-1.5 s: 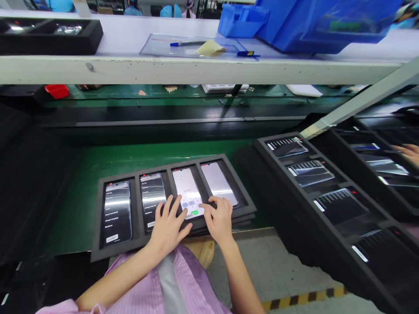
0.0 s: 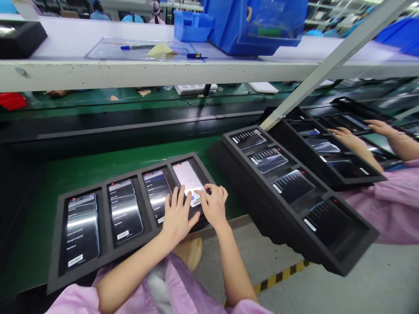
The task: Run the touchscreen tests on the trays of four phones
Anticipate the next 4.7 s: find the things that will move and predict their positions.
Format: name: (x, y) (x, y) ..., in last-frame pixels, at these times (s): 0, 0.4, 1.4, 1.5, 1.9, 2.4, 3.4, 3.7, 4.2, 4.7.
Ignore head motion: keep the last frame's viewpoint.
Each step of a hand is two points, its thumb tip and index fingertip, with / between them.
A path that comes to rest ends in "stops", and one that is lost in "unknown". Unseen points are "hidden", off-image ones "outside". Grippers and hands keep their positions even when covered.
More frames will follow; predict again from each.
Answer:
black foam tray holding four phones: (143, 210) (143, 210) (143, 210) (143, 210) (143, 210) (143, 210) (143, 210) (145, 210) (149, 206) (150, 206)
left hand: (195, 210)/(190, 193) (196, 210)/(191, 193) (168, 217)/(168, 205) (158, 217)/(159, 206) (116, 223)/(117, 211) (88, 229)/(86, 218) (55, 233)/(45, 223) (60, 231)/(49, 221) (77, 230)/(63, 216) (78, 231)/(61, 216)
right hand: (204, 194)/(195, 192) (211, 195)/(201, 194) (212, 196)/(203, 194) (211, 195)/(202, 194) (211, 195)/(202, 194) (204, 190)/(200, 184) (192, 197)/(191, 190) (167, 207)/(163, 203) (132, 222)/(131, 214) (189, 195)/(187, 188)

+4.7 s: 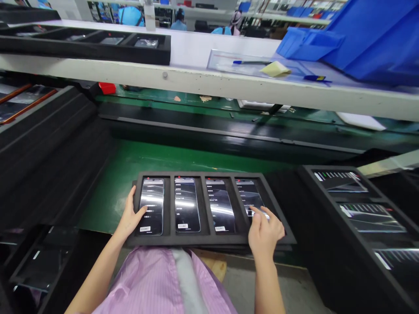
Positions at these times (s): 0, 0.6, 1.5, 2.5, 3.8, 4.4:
left hand: (144, 204)/(133, 186) (140, 201)/(133, 186) (145, 192)/(145, 182) (144, 191)/(144, 182) (142, 193)/(148, 186) (142, 196)/(140, 183)
right hand: (257, 217)/(250, 208) (260, 217)/(249, 210) (262, 200)/(251, 193) (219, 191)/(214, 185) (189, 195)/(187, 189) (203, 204)/(199, 196)

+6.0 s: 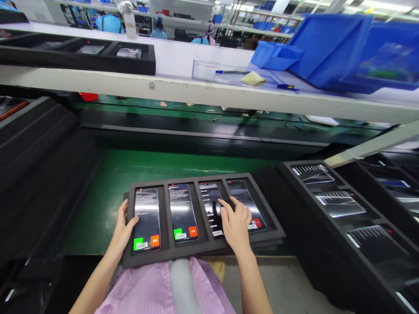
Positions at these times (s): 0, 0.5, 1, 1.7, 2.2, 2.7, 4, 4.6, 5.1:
left hand: (136, 214)/(126, 199) (139, 235)/(124, 208) (137, 229)/(125, 207) (135, 222)/(123, 205) (137, 218)/(125, 202) unknown
right hand: (224, 210)/(218, 202) (230, 234)/(217, 230) (256, 233)/(243, 224) (255, 223)/(266, 211) (261, 214)/(257, 209) (256, 210)/(245, 205) (262, 218)/(260, 199) (262, 215)/(261, 198) (251, 209)/(261, 196)

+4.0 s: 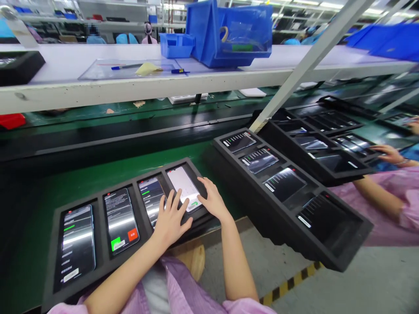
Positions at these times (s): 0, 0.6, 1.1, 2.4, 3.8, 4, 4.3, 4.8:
left hand: (191, 217)/(188, 201) (189, 214)/(186, 198) (188, 209)/(183, 194) (187, 209)/(186, 205) (182, 218)/(182, 206) (144, 227)/(150, 214) (59, 243)/(59, 235) (50, 249)/(43, 237)
right hand: (200, 196)/(197, 179) (199, 194)/(198, 179) (191, 191)/(198, 176) (200, 197)/(199, 177) (200, 191)/(195, 181) (199, 190)/(193, 181) (189, 188)/(184, 182) (190, 190)/(186, 180)

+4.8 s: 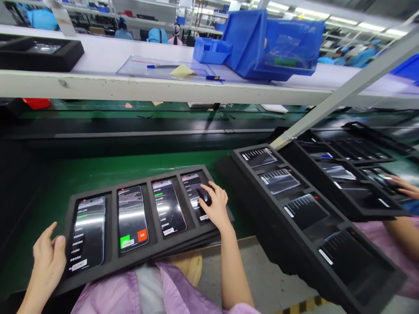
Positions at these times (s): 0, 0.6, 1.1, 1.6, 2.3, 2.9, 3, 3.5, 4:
left hand: (61, 234)/(55, 220) (63, 229)/(61, 221) (64, 229)/(62, 221) (65, 230)/(61, 223) (75, 232)/(63, 221) (73, 256)/(59, 230) (73, 259)/(59, 231) (71, 264)/(65, 230) (81, 221)/(76, 208)
right hand: (203, 198)/(200, 187) (197, 191)/(191, 186) (211, 194)/(204, 188) (194, 193)/(192, 186) (209, 203)/(198, 200) (197, 225)/(184, 226) (172, 236)/(159, 235) (133, 247)/(124, 245) (132, 225)/(125, 222)

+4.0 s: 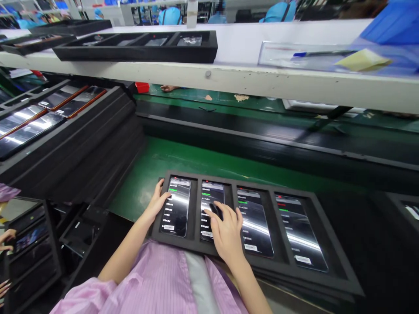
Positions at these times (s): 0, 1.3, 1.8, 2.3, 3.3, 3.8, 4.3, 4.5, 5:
right hand: (214, 220)/(204, 211) (291, 221)/(291, 216) (324, 266)/(298, 251) (262, 256)/(248, 242) (212, 217)/(211, 206) (248, 222)/(248, 212) (300, 240)/(303, 229) (311, 255)/(320, 245) (305, 249)/(315, 242)

